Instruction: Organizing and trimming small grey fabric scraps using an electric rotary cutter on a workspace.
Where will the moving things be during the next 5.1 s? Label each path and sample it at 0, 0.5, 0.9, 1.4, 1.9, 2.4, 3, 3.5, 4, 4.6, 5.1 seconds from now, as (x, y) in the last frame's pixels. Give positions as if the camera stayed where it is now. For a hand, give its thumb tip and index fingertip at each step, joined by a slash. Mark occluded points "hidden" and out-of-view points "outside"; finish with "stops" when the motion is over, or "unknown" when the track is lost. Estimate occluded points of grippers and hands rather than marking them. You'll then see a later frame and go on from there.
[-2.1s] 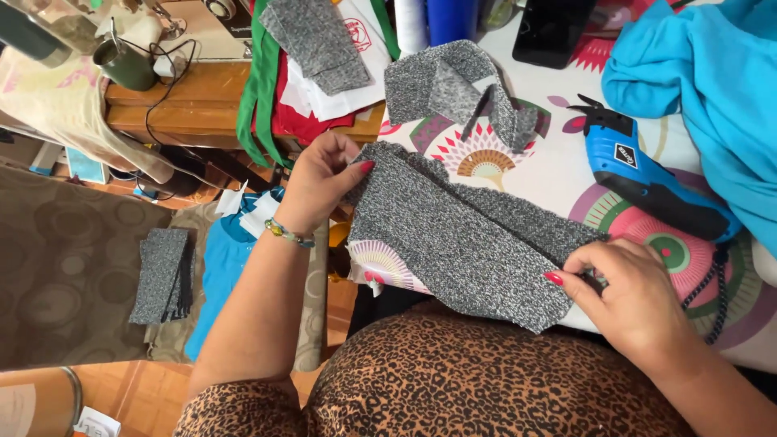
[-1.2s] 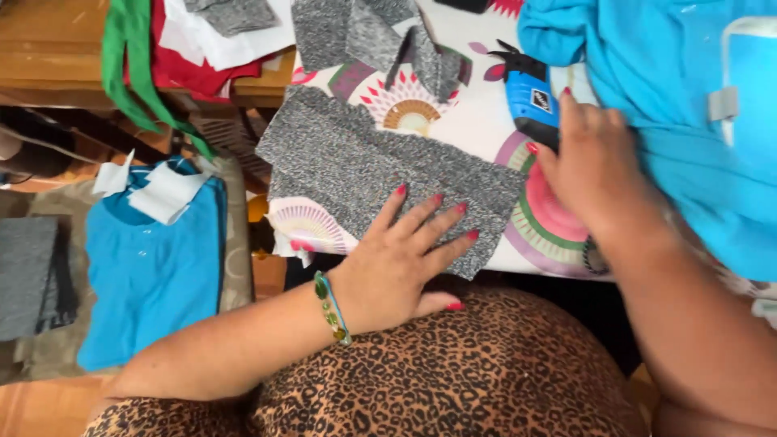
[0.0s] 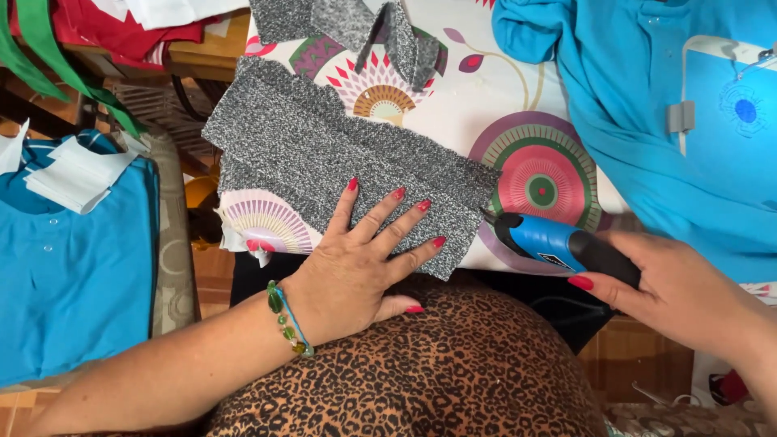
blue and black electric cutter: (561, 246) (555, 242) (557, 241) (557, 240) (553, 236) (543, 230) (524, 219) (507, 207) (482, 194) (458, 180) (437, 168)
long grey knit fabric piece: (348, 170) (345, 168) (344, 168) (344, 168) (346, 168) (343, 168) (343, 169) (340, 172) (339, 171) (315, 163) (350, 187)
left hand: (421, 310)/(440, 245) (430, 318)/(448, 249) (428, 318)/(448, 250) (428, 317)/(448, 250) (428, 317)/(448, 250) (427, 318)/(448, 252) (428, 318)/(450, 253) (429, 318)/(452, 254) (429, 318)/(450, 255) (397, 266)/(381, 210) (376, 267)/(363, 192)
right hand: (581, 282)/(587, 264) (582, 280)/(598, 262) (582, 279)/(597, 255) (582, 278)/(594, 250) (580, 273)/(584, 237) (569, 266)/(570, 234) (548, 254)/(547, 221) (529, 243)/(535, 211) (501, 226)/(507, 203) (476, 209)/(503, 208) (455, 196)/(484, 190)

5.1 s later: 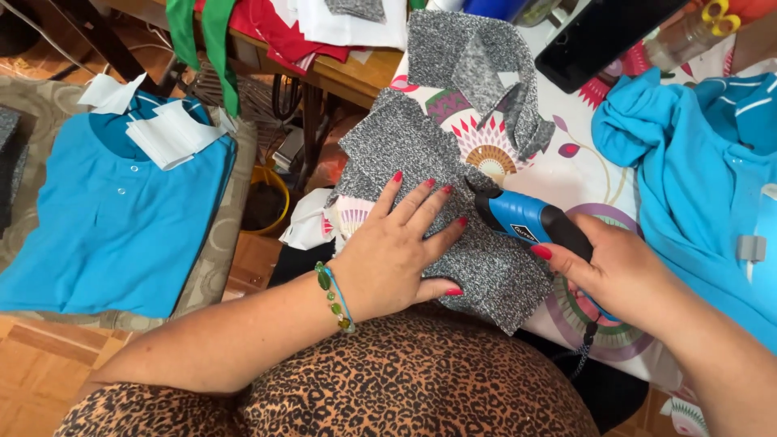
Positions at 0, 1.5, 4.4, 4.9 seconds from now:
blue and black electric cutter: (531, 222) (474, 156) hidden hidden
long grey knit fabric piece: (455, 216) (443, 218) (436, 235) (436, 235)
left hand: (460, 293)/(463, 224) (432, 232)/(413, 156) (250, 232)/(256, 223) (281, 232)/(280, 229)
right hand: (541, 251)/(564, 254) (476, 173)/(495, 192) unknown

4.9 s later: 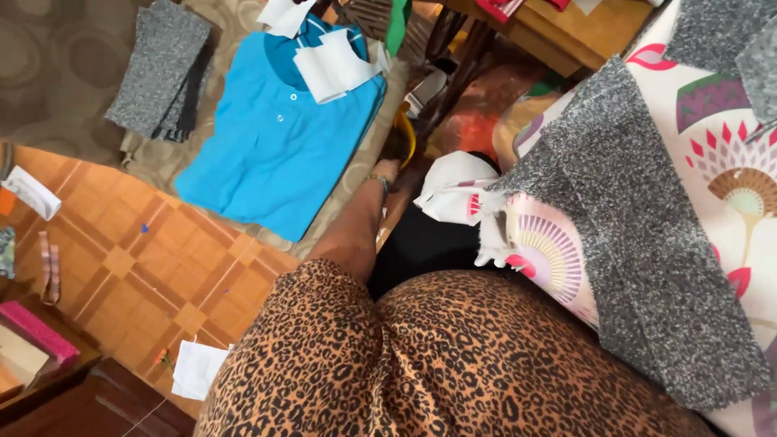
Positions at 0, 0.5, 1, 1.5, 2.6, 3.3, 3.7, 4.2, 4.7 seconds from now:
long grey knit fabric piece: (643, 237) (674, 243) (768, 248) (653, 288) (676, 184) (718, 205) (720, 211) (709, 223) (714, 210)
left hand: (403, 166)/(403, 162) (632, 313)/(656, 299) outside (762, 321)/outside (619, 280)/(691, 273) (729, 346)/(717, 332) (673, 323)/(722, 334) (658, 269)/(698, 241) (680, 345)/(745, 324)

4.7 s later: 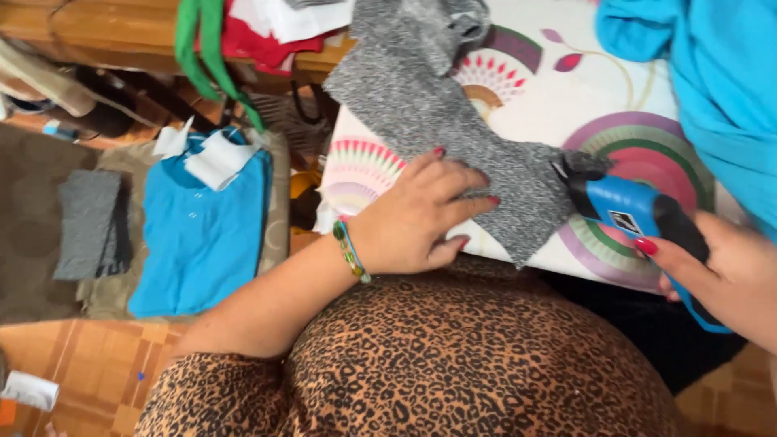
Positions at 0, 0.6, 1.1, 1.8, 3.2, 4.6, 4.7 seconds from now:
blue and black electric cutter: (637, 214) (644, 216) (668, 271) (666, 260) (644, 239) (623, 210) (622, 207)
long grey knit fabric piece: (455, 140) (458, 144) (451, 130) (446, 126) (440, 126) (449, 147) (449, 146)
left hand: (466, 238)/(490, 202) (496, 280)/(532, 222) (493, 279)/(525, 217) (493, 264)/(521, 217) (491, 265)/(520, 230) (564, 303)/(588, 233) (566, 306)/(588, 230)
right hand: (649, 237)/(654, 244) (665, 252)/(671, 251) (694, 310)/(712, 305) (690, 303)/(706, 276) (667, 280)/(679, 241) (644, 242)/(662, 228) (641, 241)/(658, 225)

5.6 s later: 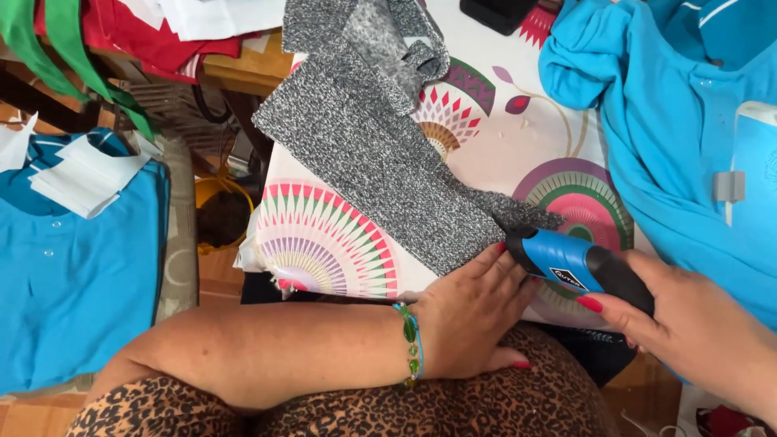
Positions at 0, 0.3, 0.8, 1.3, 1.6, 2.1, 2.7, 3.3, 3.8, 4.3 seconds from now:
blue and black electric cutter: (573, 266) (567, 261) (551, 243) (531, 224) (522, 215) (498, 196) (468, 169) (424, 131) (382, 99) outside
long grey knit fabric piece: (398, 185) (399, 185) (401, 187) (408, 190) (410, 192) (414, 192) (425, 196) (432, 188) (436, 188) (408, 189)
left hand: (530, 365)/(539, 279) (530, 364)/(540, 279) (529, 363)/(540, 282) (535, 366)/(546, 287) (541, 370)/(551, 292) (542, 372)/(549, 295) (552, 376)/(554, 295) (550, 363)/(555, 302) (548, 340)/(558, 301) (492, 289)/(491, 291)
right hand: (592, 303)/(601, 272) (589, 297)/(595, 260) (568, 277)/(568, 218) (550, 255)/(555, 218) (540, 248)/(547, 230) (515, 228)/(528, 202) (480, 199)/(507, 202) (432, 158)/(462, 164) (389, 121)/(424, 126) (558, 62)/outside

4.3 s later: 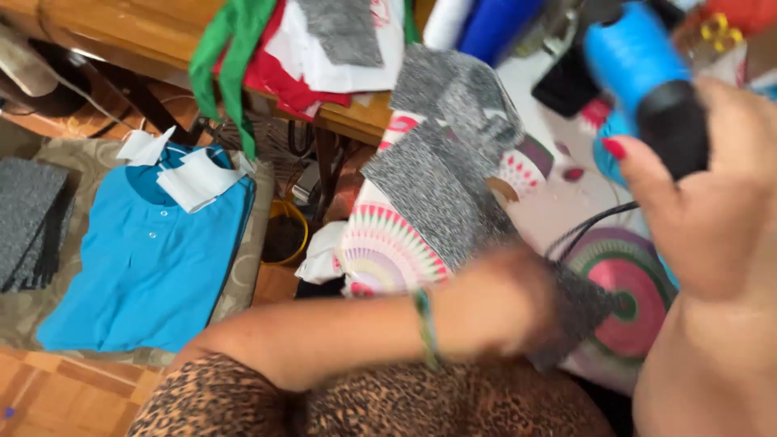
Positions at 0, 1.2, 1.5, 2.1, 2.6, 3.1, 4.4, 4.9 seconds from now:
blue and black electric cutter: (643, 79) (567, 187) (565, 186) (563, 182) (561, 180) outside (630, 362) (629, 357)
long grey knit fabric piece: (467, 225) (467, 254) (467, 254) (467, 254) (445, 235) (435, 255) (517, 264) (517, 265)
grey fabric scrap: hidden (332, 111) (256, 240) hidden hidden hidden hidden hidden
left hand: (539, 314)/(536, 319) (321, 50)/(326, 9) (275, 275)/(282, 259) (293, 225)/(297, 222) (457, 317)/(492, 290) (502, 328)/(495, 276) (546, 345)/(566, 278) (537, 348)/(564, 278)
right hand: (612, 136)/(667, 91) (559, 225)/(588, 184) unknown

